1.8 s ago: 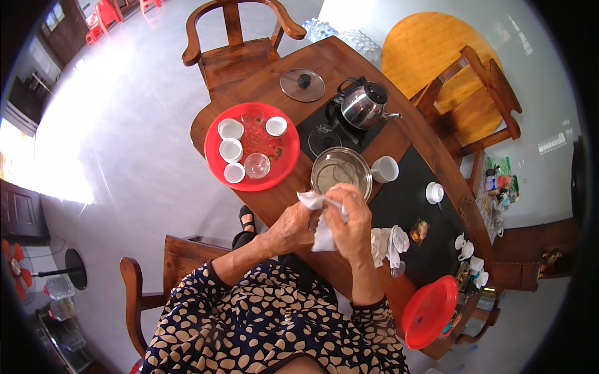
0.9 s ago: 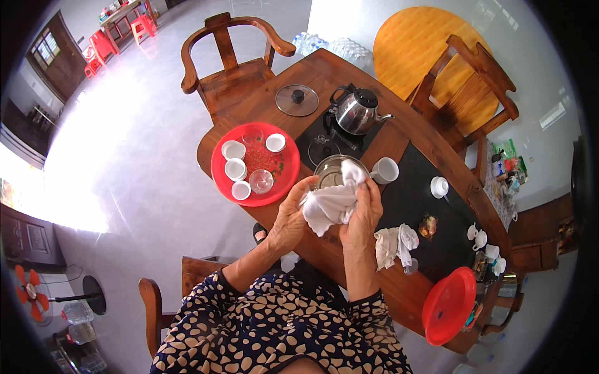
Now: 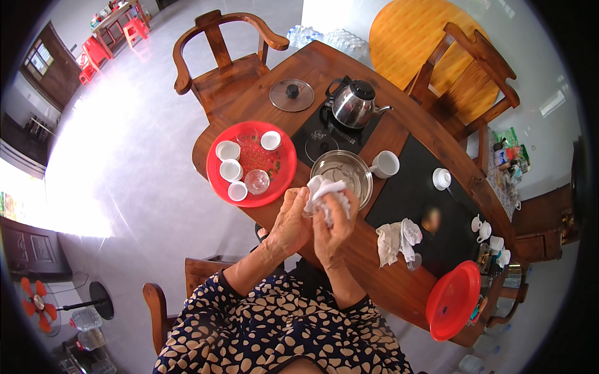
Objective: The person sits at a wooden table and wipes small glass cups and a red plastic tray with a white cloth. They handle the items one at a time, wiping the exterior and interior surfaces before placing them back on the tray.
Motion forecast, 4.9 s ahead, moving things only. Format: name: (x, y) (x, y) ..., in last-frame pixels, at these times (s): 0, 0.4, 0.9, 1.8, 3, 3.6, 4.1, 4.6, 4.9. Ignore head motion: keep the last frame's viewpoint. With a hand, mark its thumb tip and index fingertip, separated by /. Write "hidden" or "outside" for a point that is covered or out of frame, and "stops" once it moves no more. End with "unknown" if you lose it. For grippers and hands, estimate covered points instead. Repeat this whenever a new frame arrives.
white wiping cloth: (328, 195) (330, 202) (334, 211) (318, 209) (318, 212) (311, 208) (306, 220) (303, 213) (294, 213)
small clear glass cup: (310, 208) (313, 212) (309, 214) (299, 208) (299, 205) (298, 220) (290, 196) (288, 192) (292, 191)
left hand: (298, 191)/(309, 190) (302, 201)/(312, 195) (291, 201)/(302, 197) (285, 201)/(301, 191) (286, 204)/(290, 205) (284, 212)/(298, 220) (275, 198)/(290, 197) (277, 199)/(289, 197) (286, 204)/(296, 199)
right hand: (317, 207)/(323, 193) (333, 201)/(335, 190) (334, 210)/(341, 196) (319, 217)/(319, 196) (311, 220)/(321, 198) (310, 214)/(309, 196) (308, 219)/(309, 204) (304, 221)/(304, 201) (303, 226)/(293, 208)

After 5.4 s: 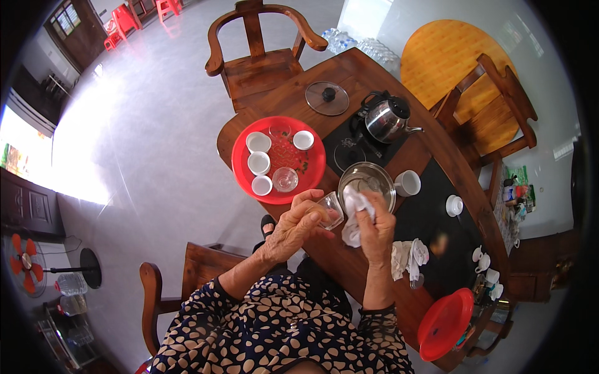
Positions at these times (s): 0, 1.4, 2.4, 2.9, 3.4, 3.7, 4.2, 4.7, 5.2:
white wiping cloth: (356, 211) (341, 246) (337, 233) (337, 243) (341, 226) (333, 235) (343, 222) (346, 234) (361, 208)
small clear glass cup: (328, 210) (321, 235) (324, 236) (317, 233) (320, 238) (312, 233) (321, 235) (328, 230) (332, 205)
left hand: (317, 214)/(327, 221) (324, 251)/(334, 217) (324, 255)/(333, 220) (325, 249)/(331, 218) (328, 256)/(332, 228) (326, 248)/(328, 222) (332, 255)/(331, 221) (328, 248)/(342, 228) (325, 216)/(327, 215)
right hand: (356, 210)/(354, 195) (341, 257)/(327, 239) (334, 247)/(324, 237) (330, 257)/(327, 239) (334, 232)/(333, 219) (325, 245)/(324, 231) (338, 219)/(337, 214) (338, 228)/(339, 228) (363, 201)/(365, 190)

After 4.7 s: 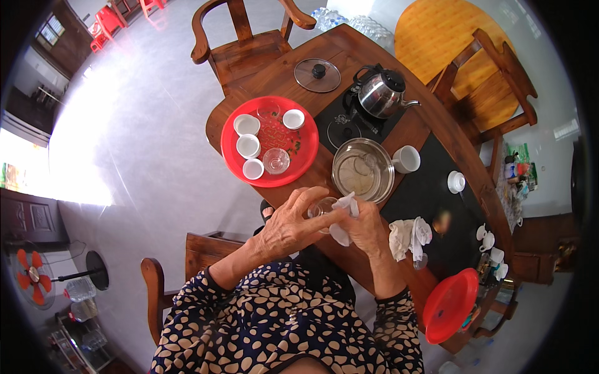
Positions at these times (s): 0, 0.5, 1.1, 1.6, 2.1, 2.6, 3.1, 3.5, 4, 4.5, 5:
white wiping cloth: (343, 216) (360, 187) (341, 195) (324, 205) (342, 198) (347, 193) (345, 205) (365, 200) (351, 189) (337, 203) (328, 202)
small clear glass cup: (323, 212) (326, 186) (325, 192) (325, 201) (326, 210) (333, 212) (328, 218) (348, 221) (334, 210) (310, 176) (309, 179)
left hand: (324, 232)/(338, 209) (320, 197)/(321, 197) (320, 204)/(324, 207) (315, 209)/(317, 206) (322, 208)/(328, 210) (319, 207)/(331, 213) (318, 213)/(326, 218) (327, 223)/(336, 229) (320, 213)/(329, 217) (304, 186)/(313, 184) (305, 188)/(313, 188)
right hand: (334, 210)/(336, 209) (359, 180)/(361, 168) (335, 199)/(336, 179) (321, 210)/(324, 193) (335, 198)/(335, 183) (346, 193)/(342, 183) (336, 213)/(336, 191) (361, 201)/(353, 188) (348, 185)/(342, 174) (334, 202)/(339, 186) (323, 210)/(329, 191)

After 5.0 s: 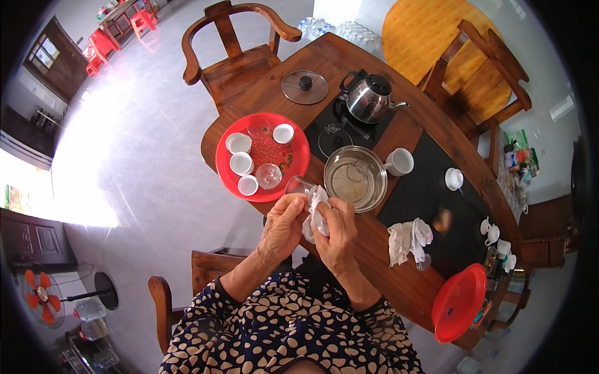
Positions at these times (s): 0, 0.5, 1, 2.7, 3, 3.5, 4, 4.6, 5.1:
white wiping cloth: (316, 212) (331, 212) (342, 237) (355, 237) (355, 237) (355, 237) (355, 237) (355, 237) (351, 244)
small clear glass cup: (300, 191) (314, 202) (323, 203) (358, 172) stops
small clear glass cup: (269, 176) (269, 176) (269, 176) (269, 176) (269, 176) (269, 178) (283, 177) (266, 158) (262, 168)
left hand: (297, 200)/(305, 199) (312, 219)/(317, 221) (316, 215)/(322, 216) (338, 220)/(343, 203) (286, 195)/(273, 174) (276, 192)/(262, 168) (295, 201)/(282, 156) (258, 171)/(275, 145) (261, 166)/(265, 152)
right hand: (316, 220)/(319, 201) (332, 215)/(330, 197) (340, 240)/(345, 223) (362, 182)/(370, 161) (319, 181)/(322, 169) (281, 174)/(285, 173) (296, 174)/(298, 174) (369, 224)/(368, 222) (349, 256)/(352, 242)

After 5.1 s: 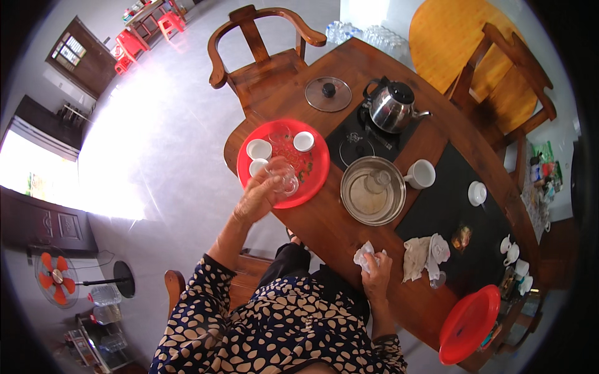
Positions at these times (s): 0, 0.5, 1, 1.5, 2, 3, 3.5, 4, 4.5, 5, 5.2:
white wiping cloth: (365, 256) (310, 203) (314, 202) (334, 197) (327, 207) (327, 214) (349, 218) (349, 238) (346, 241) (342, 249) (346, 238)
small clear glass cup: (280, 176) (290, 185) (303, 195) (316, 206) (318, 209) (311, 209) (326, 221) stops
left hand: (278, 174)/(284, 160) (293, 182)/(325, 179) (296, 186)/(323, 179) (304, 193)/(325, 184) (307, 204)/(322, 187) (320, 213)/(316, 190) (338, 245)/(336, 194) (327, 238)/(332, 208) (329, 232)/(334, 208) (331, 241)/(337, 212) (329, 236)/(335, 209)
right hand: (363, 267)/(367, 254) (313, 218)/(322, 196) (323, 210)/(329, 189) (338, 200)/(342, 188) (336, 204)/(339, 186) (333, 211)/(334, 195) (355, 205)/(349, 197) (349, 239)/(344, 225) (343, 246)/(333, 229) (346, 251)/(335, 235) (346, 245)/(337, 226)

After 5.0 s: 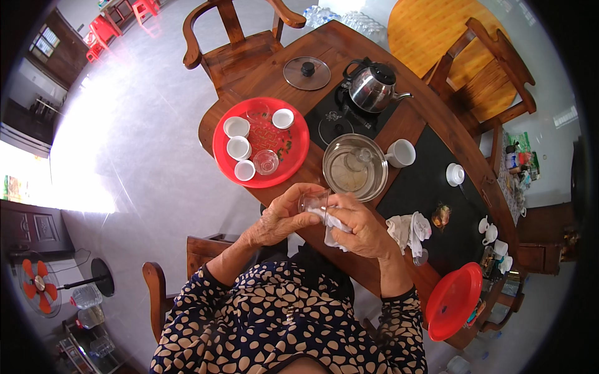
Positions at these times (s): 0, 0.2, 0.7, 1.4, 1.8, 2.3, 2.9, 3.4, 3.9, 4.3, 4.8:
white wiping cloth: (332, 225) (337, 213) (324, 229) (325, 230) (327, 233) (329, 204) (323, 202) (332, 205) (329, 197) (333, 217) (315, 208)
small clear glass cup: (314, 205) (313, 201) (316, 207) (312, 209) (307, 199) (312, 208) (312, 209) (316, 211) (314, 206) (298, 190) (303, 194)
left hand: (317, 219)/(321, 189) (315, 213)/(319, 185) (316, 228)/(321, 191) (317, 231)/(316, 196) (310, 216)/(311, 186) (310, 208)/(317, 196) (315, 214)/(321, 196) (321, 221)/(326, 193) (319, 222)/(322, 190) (303, 205)/(300, 176) (305, 198)/(309, 181)
right hand: (333, 228)/(321, 212) (333, 222)/(323, 203) (313, 235)/(311, 216) (324, 235)/(313, 218) (325, 238)/(317, 216) (321, 222)/(313, 210) (319, 209)/(321, 180) (320, 215)/(325, 192) (323, 201)/(320, 190) (331, 210)/(326, 204) (319, 223)/(315, 200)

